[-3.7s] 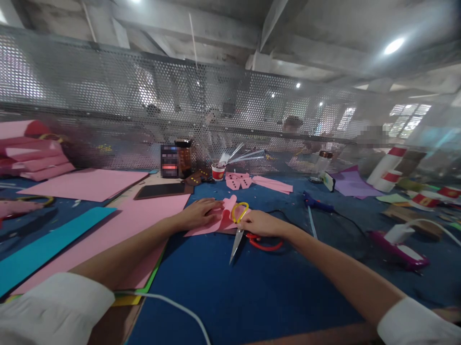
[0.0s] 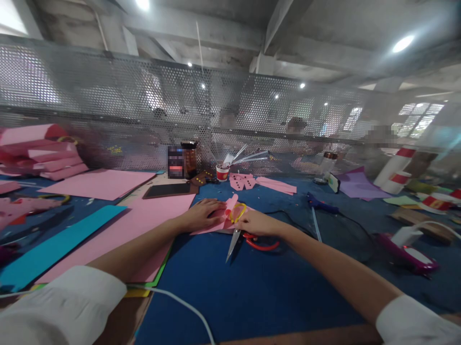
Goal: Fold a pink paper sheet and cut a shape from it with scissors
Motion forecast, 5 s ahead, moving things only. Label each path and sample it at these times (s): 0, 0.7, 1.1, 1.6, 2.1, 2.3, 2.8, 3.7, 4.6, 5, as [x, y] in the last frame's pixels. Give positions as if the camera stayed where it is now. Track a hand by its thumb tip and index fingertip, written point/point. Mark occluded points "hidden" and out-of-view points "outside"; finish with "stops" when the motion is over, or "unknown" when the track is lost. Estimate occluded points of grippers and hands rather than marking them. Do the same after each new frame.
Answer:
scissors with red and yellow handles: [238, 230] [236, 230] [235, 230] [235, 231] [235, 231] [233, 231] [232, 231] [230, 231] stops
left hand: [223, 219]/[227, 207] [221, 219]/[227, 207] [220, 219]/[226, 207] [221, 219]/[227, 207] [219, 220]/[225, 211] [219, 219]/[223, 210] [217, 219]/[222, 210] [216, 219]/[221, 212] stops
right hand: [236, 225]/[248, 234] [233, 227]/[246, 234] [232, 227]/[245, 233] [235, 227]/[246, 234] [233, 227]/[246, 234] [230, 226]/[244, 234] [230, 227]/[243, 235] [228, 228]/[240, 234] [227, 228]/[237, 235] [226, 228]/[236, 236]

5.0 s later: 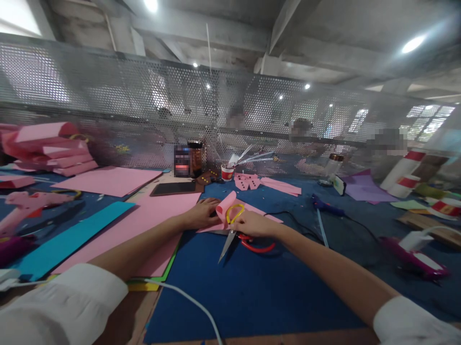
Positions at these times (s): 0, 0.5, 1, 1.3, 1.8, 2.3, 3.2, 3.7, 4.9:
scissors with red and yellow handles: [234, 230] [233, 231] [231, 231] [229, 232] [229, 232] [230, 232] [227, 232] stops
left hand: [222, 219]/[225, 212] [222, 219]/[225, 211] [221, 219]/[225, 211] [223, 218]/[227, 211] [222, 219]/[225, 212] [216, 219]/[223, 208] [216, 221]/[221, 205] [212, 224]/[218, 203] [211, 225]/[218, 203]

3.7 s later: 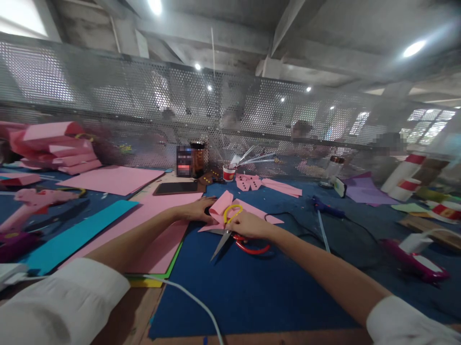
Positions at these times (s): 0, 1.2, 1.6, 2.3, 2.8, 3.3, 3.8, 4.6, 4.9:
scissors with red and yellow handles: [229, 231] [227, 232] [227, 232] [227, 233] [226, 232] [228, 232] [266, 213] [271, 203] [264, 200]
pink paper sheet: [221, 212] [219, 212] [219, 212] [219, 212] [219, 212] [219, 212] [239, 214] [280, 205] [280, 205]
left hand: [214, 224]/[220, 202] [213, 224]/[220, 203] [212, 224]/[220, 203] [212, 224]/[222, 205] [212, 223]/[222, 201] [214, 224]/[222, 203] [222, 218]/[228, 209] [274, 223]/[273, 230] [266, 218]/[263, 226]
right hand: [229, 226]/[235, 236] [227, 226]/[235, 237] [228, 226]/[234, 237] [227, 227]/[234, 237] [227, 226]/[235, 237] [227, 228]/[240, 235] [265, 205]/[270, 220] [274, 196]/[268, 205] [273, 201]/[268, 209]

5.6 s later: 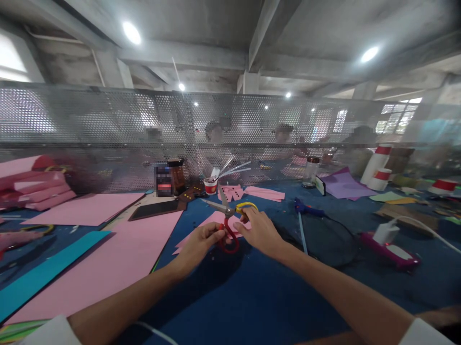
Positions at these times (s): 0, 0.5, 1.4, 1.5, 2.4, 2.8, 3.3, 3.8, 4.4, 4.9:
scissors with red and yellow handles: [230, 212] [229, 212] [259, 202] [260, 203] stops
pink paper sheet: [215, 220] [215, 220] [227, 225] [228, 225] [226, 225] [226, 224] [226, 224] [227, 224] [224, 223] [224, 223]
left hand: [228, 229]/[230, 237] [230, 231]/[231, 236] [223, 243]/[227, 228] [222, 243]/[228, 231] [220, 238]/[226, 234] [220, 236]/[225, 234] [220, 234]/[224, 236] [218, 233]/[224, 234] [218, 232]/[222, 234] [217, 232]/[220, 232]
right hand: [237, 223]/[239, 216] [235, 237]/[237, 223] [268, 213]/[261, 199] [270, 214]/[262, 203] [270, 210]/[264, 206] [269, 209]/[263, 203] [257, 225]/[247, 219] [266, 213]/[261, 213] [245, 229]/[246, 229] [244, 227]/[246, 227]

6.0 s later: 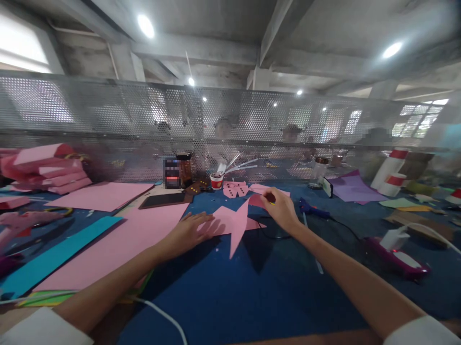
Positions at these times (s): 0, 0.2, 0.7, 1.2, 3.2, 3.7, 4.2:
pink paper sheet: [223, 221] [224, 221] [223, 217] [205, 208] hidden [188, 193] hidden
pointed pink paper cutout: [240, 221] [243, 223] [242, 217] [234, 204] [249, 194] [258, 218] [250, 215]
left hand: [210, 232]/[215, 219] [209, 235]/[216, 227] [207, 223]/[210, 224] [193, 206]/[194, 201] unknown

